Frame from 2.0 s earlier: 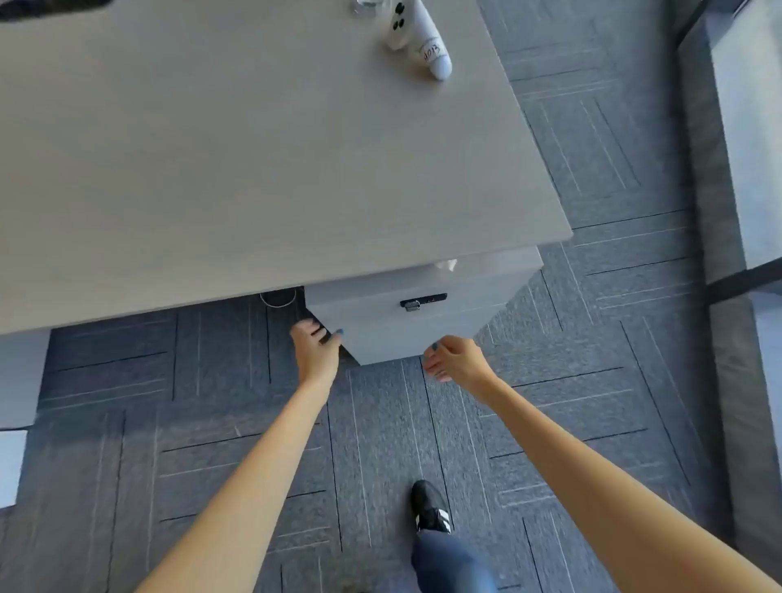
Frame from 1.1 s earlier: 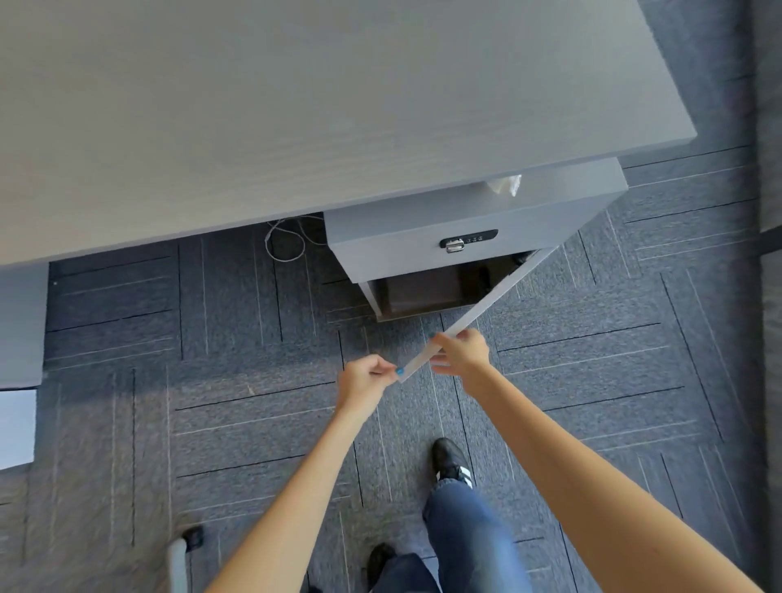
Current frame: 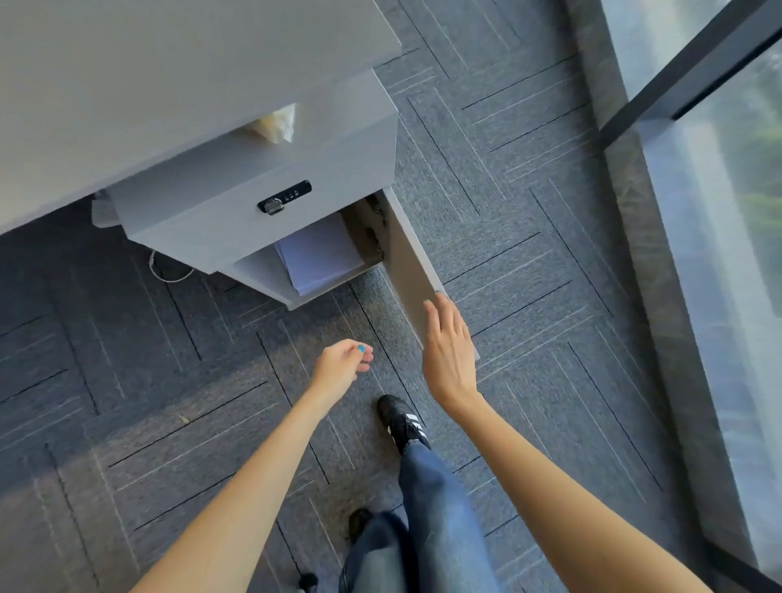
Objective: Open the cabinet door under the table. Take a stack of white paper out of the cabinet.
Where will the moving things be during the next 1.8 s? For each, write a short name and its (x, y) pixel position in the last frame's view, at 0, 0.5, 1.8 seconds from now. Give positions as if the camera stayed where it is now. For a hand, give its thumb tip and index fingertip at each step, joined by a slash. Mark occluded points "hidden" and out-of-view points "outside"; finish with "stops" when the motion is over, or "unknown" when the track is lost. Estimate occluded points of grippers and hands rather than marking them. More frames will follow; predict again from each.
gray cabinet door: (418, 279) (435, 283) (435, 283)
left hand: (357, 347)/(370, 352) (349, 325)/(359, 327) (307, 271)/(286, 273)
right hand: (443, 349)/(432, 307) (388, 320)/(375, 307) (353, 249)/(354, 251)

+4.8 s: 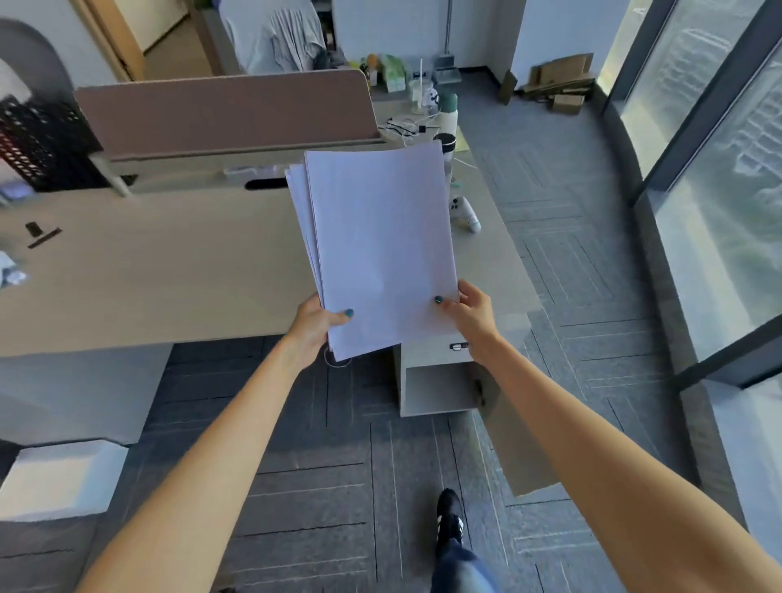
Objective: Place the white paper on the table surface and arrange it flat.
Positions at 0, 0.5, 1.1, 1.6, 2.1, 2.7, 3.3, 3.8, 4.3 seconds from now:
stack of white paper: (379, 251) (351, 180) (343, 168) (342, 174) (348, 178) (347, 169) (351, 173) (346, 178) (331, 196)
left hand: (355, 316)/(350, 295) (333, 241)/(329, 226) (321, 198)/(322, 192) (320, 182)/(318, 175) (327, 177)/(326, 170) (322, 141)/(315, 145) (309, 140)/(317, 157) (329, 174)/(332, 166) (317, 180)/(316, 182)
right hand: (444, 307)/(437, 299) (404, 229)/(396, 216) (362, 188)/(364, 187) (368, 197)/(368, 192) (372, 179)/(373, 180) (373, 179)/(369, 173) (372, 189)/(368, 175) (366, 179)/(364, 173) (348, 186)/(350, 185)

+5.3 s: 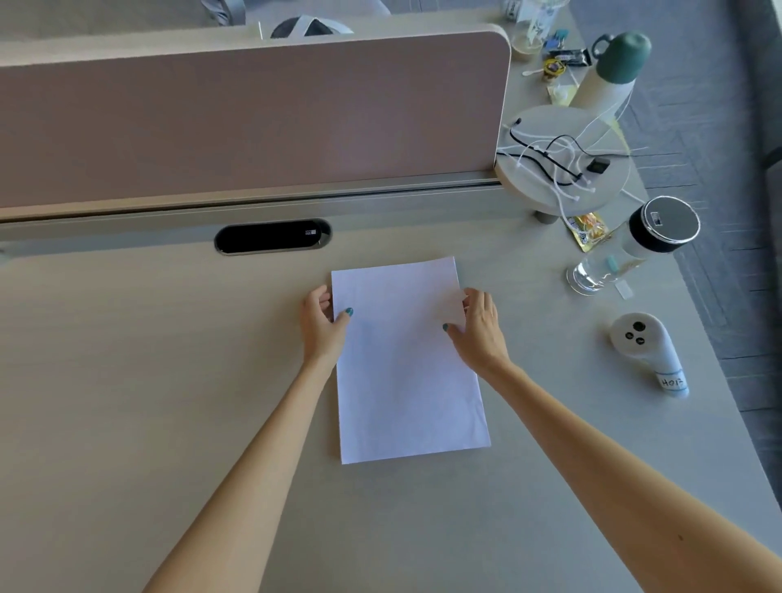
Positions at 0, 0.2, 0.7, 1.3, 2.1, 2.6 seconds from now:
left hand: (348, 312)/(330, 291) (348, 337)/(330, 313) (363, 333)/(344, 299) (354, 319)/(326, 295) (383, 344)/(372, 313) (385, 344)/(374, 314)
right hand: (451, 326)/(465, 297) (450, 352)/(466, 315) (434, 336)/(445, 289) (455, 329)/(466, 298) (421, 350)/(423, 315) (421, 349)/(424, 314)

